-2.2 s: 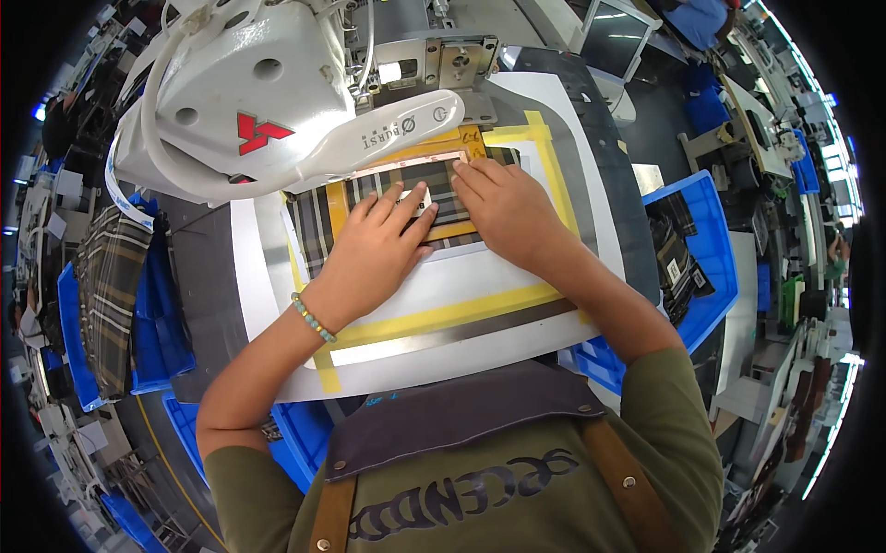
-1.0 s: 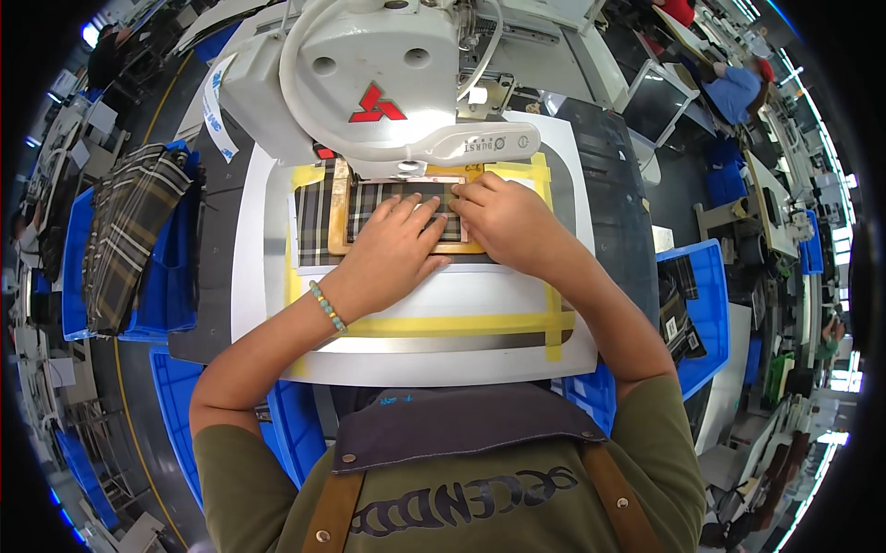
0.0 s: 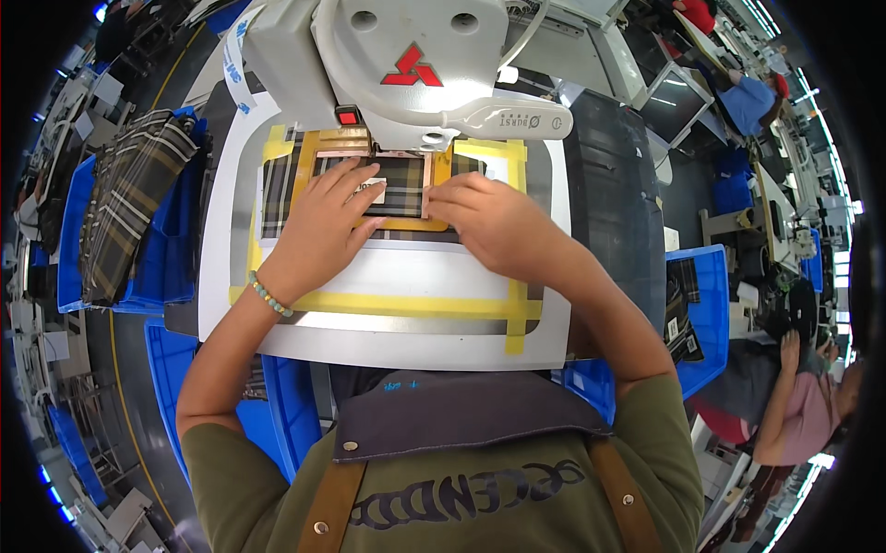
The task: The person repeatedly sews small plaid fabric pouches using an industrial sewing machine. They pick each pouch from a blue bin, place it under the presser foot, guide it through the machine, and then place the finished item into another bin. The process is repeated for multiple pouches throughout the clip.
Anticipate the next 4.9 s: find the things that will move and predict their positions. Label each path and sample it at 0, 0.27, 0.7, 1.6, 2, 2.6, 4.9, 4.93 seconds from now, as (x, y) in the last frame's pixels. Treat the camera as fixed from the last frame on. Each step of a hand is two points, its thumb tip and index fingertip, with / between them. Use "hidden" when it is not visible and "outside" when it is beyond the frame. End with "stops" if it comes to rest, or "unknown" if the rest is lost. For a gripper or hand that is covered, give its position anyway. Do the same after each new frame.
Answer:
plaid fabric pouch: (371, 191) (368, 187) (369, 181) (373, 168) (376, 157) (377, 161) (254, 284) (237, 288)
left hand: (375, 226)/(381, 188) (388, 240)/(404, 209) (386, 236)/(404, 213) (383, 209)/(404, 192) (377, 180)/(391, 165) (290, 130)/(288, 114) (183, 289)/(172, 284) (172, 294)/(163, 291)
right hand: (462, 232)/(428, 212) (445, 244)/(415, 225) (446, 251)/(417, 231) (437, 233)/(415, 214) (455, 217)/(435, 197) (460, 133)/(462, 116) (482, 301)/(485, 295) (483, 300)/(487, 294)

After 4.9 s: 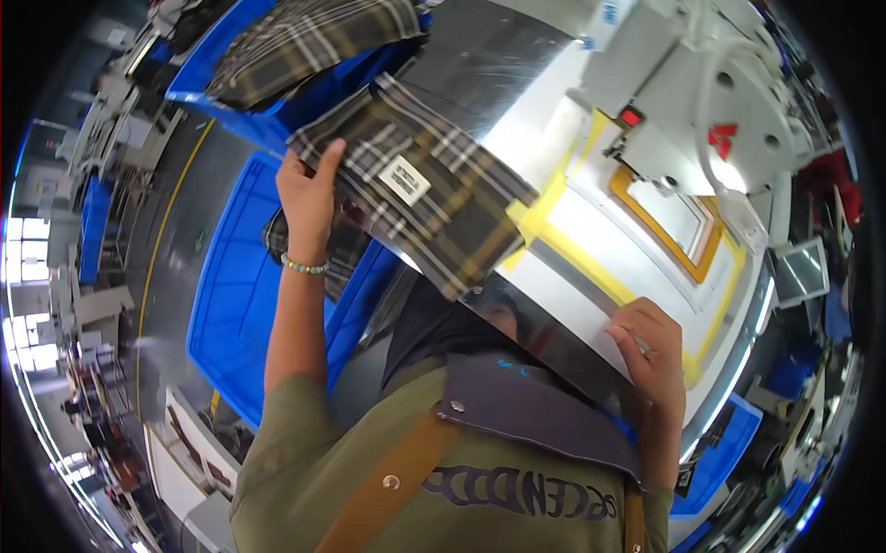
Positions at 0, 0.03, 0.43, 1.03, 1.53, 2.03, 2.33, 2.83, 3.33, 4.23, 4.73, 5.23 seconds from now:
plaid fabric pouch: (413, 187) (391, 179) (295, 239) (307, 251) (289, 262) (381, 226) hidden hidden hidden hidden hidden hidden
small translucent white strip: (641, 344) (642, 344) (644, 338) (653, 337) (624, 258) (621, 264) (634, 258) (618, 254) hidden hidden hidden hidden
left hand: (327, 147)/(315, 136) (311, 144)/(301, 137) (261, 227)/(260, 220) (259, 240)/(245, 244) (282, 218)/(274, 212) (531, 200)/(551, 191) (609, 260)/(635, 249) (594, 242)/(621, 240) (572, 226)/(594, 196) (577, 238)/(595, 187) stops
right hand: (606, 333)/(610, 330) (607, 333)/(611, 330) (617, 324)/(621, 321) (628, 325)/(631, 322) (630, 272)/(633, 268) (638, 273)/(643, 272) (643, 273)/(646, 270) (623, 275)/(616, 271) (649, 205)/(651, 201) (626, 208)/(633, 197) (675, 240)/(667, 235) (672, 248)/(666, 247)

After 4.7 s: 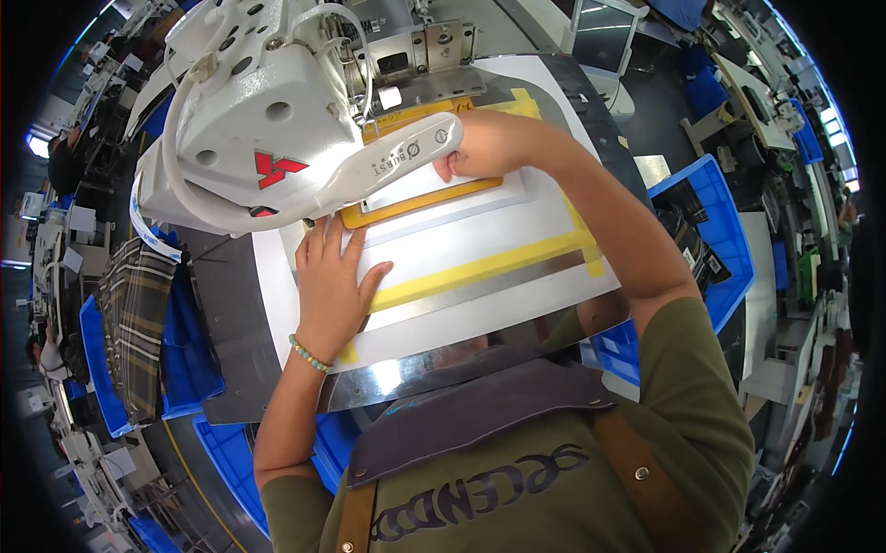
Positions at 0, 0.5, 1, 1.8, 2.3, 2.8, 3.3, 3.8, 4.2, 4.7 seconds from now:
plaid fabric pouch: hidden hidden hidden (136, 328) (137, 323) (187, 291) (269, 285) (347, 223) (427, 187) (420, 186)
left hand: (383, 264)/(358, 225) (384, 264)/(360, 226) (387, 263)/(361, 226) (174, 307)/(156, 287) (177, 308)/(169, 298) (211, 301)/(206, 303) (289, 344)/(287, 333) (291, 311)/(291, 290) (333, 274)/(337, 253) (326, 264)/(331, 242)
right hand: (458, 172)/(450, 176) (468, 176)/(465, 180) (450, 146)/(439, 148) (517, 138)/(508, 149) (526, 155)/(518, 166) (454, 224)/(439, 223) (359, 281)/(351, 279) (454, 235)/(445, 228) (545, 192)/(536, 181) (535, 195)/(528, 189)

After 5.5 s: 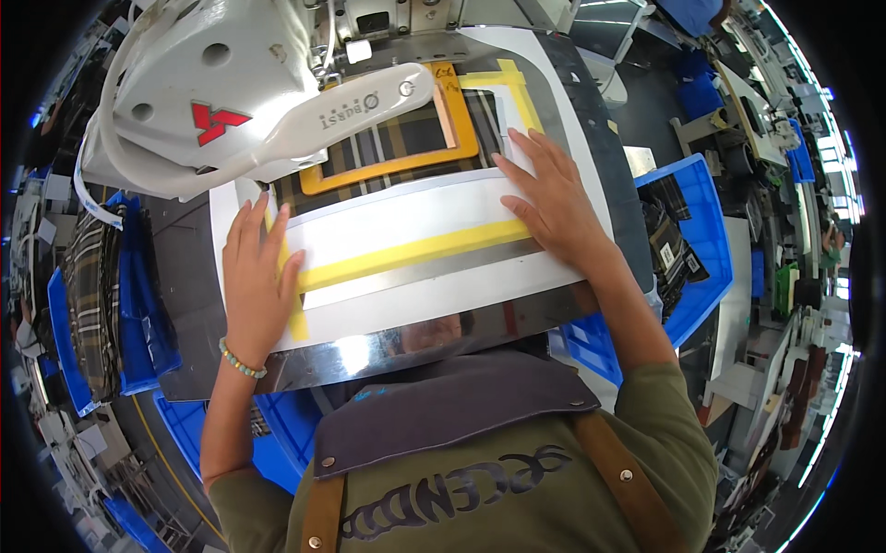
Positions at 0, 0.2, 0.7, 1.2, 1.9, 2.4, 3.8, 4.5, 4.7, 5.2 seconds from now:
left hand: (297, 253)/(287, 213) (288, 249)/(277, 214) (319, 255)/(291, 213) (308, 254)/(284, 217) (292, 254)/(280, 213) (268, 249)/(265, 215) (296, 180)/(301, 166) (294, 172)/(301, 163) (276, 167)/(275, 148) (288, 161)/(292, 143)

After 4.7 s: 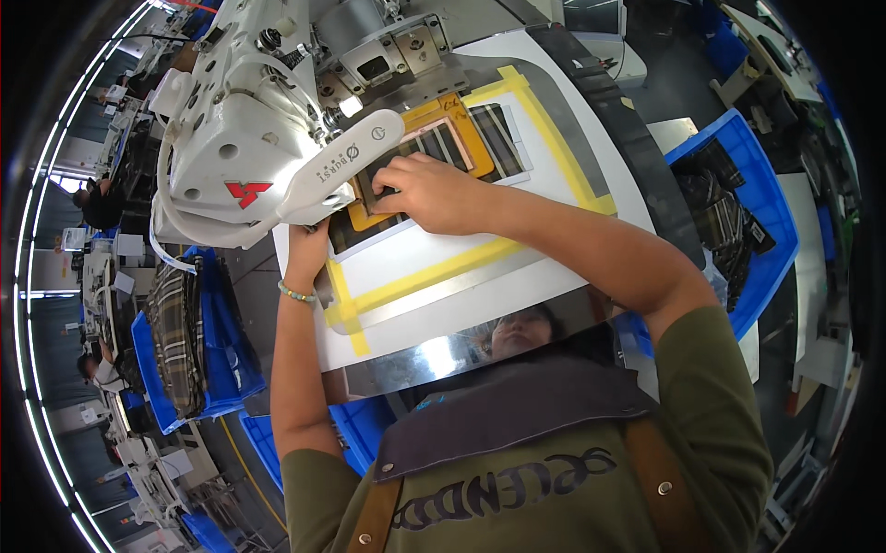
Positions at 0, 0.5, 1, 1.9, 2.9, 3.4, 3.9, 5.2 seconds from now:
plaid fabric pouch: (426, 163) (426, 163) (426, 163) (426, 163) (420, 211) (430, 214) (418, 220) (354, 246)
left hand: (330, 209)/(326, 193) (339, 203)/(339, 187) (343, 201)/(341, 186) (327, 205)/(325, 190) (418, 261)/(423, 227) (443, 249)/(441, 203) (433, 251)/(431, 208) (388, 263)/(380, 235)
right hand: (406, 205)/(377, 213) (406, 204)/(381, 209) (400, 200)/(382, 203) (401, 179)/(382, 182) (489, 191)/(471, 181) (493, 197)/(468, 183) (486, 199)/(459, 183) (437, 220)/(416, 209)

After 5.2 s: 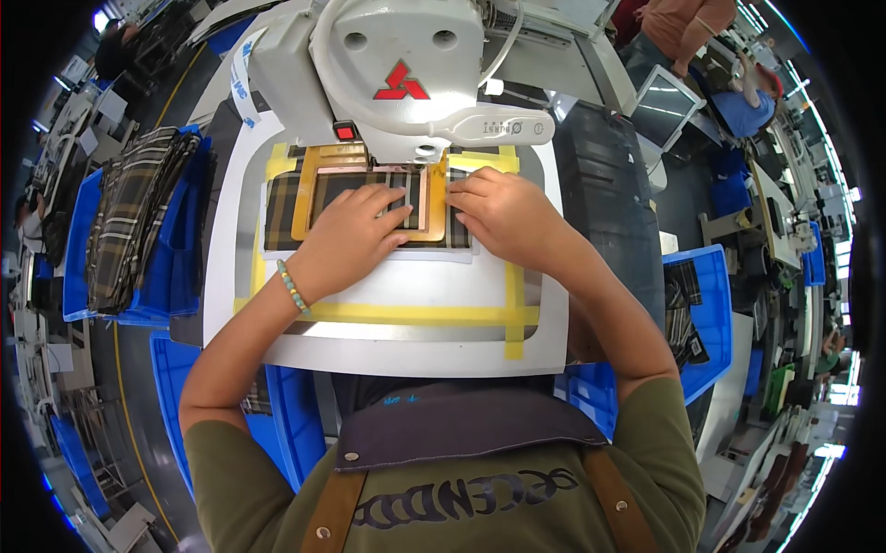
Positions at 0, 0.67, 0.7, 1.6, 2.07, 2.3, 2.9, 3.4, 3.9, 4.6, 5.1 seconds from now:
plaid fabric pouch: (371, 207) (372, 204) (371, 203) (369, 188) (368, 177) (368, 174) (365, 178) (392, 171) (458, 173) (459, 190) (428, 266)
small white brand label: hidden hidden hidden hidden hidden hidden (361, 165) (395, 167) (465, 168) (460, 181) (418, 251)
left hand: (399, 238)/(404, 209) (383, 242)/(400, 223) (383, 241)/(400, 223) (382, 226)/(402, 209) (379, 198)/(399, 179) (373, 190)/(388, 176) (283, 154)/(274, 151) (299, 184)/(297, 165) (371, 163)/(374, 145) (371, 166)/(376, 147) (348, 185)/(353, 188)
right hand: (467, 221)/(452, 203) (435, 259)/(415, 240) (435, 259)/(416, 240) (430, 248)/(409, 224) (442, 229)/(429, 201) (465, 179)/(464, 162) (450, 177)/(463, 177) (479, 194)/(491, 193) (547, 182)/(564, 192) (541, 230)/(562, 238) (505, 367)/(530, 360)

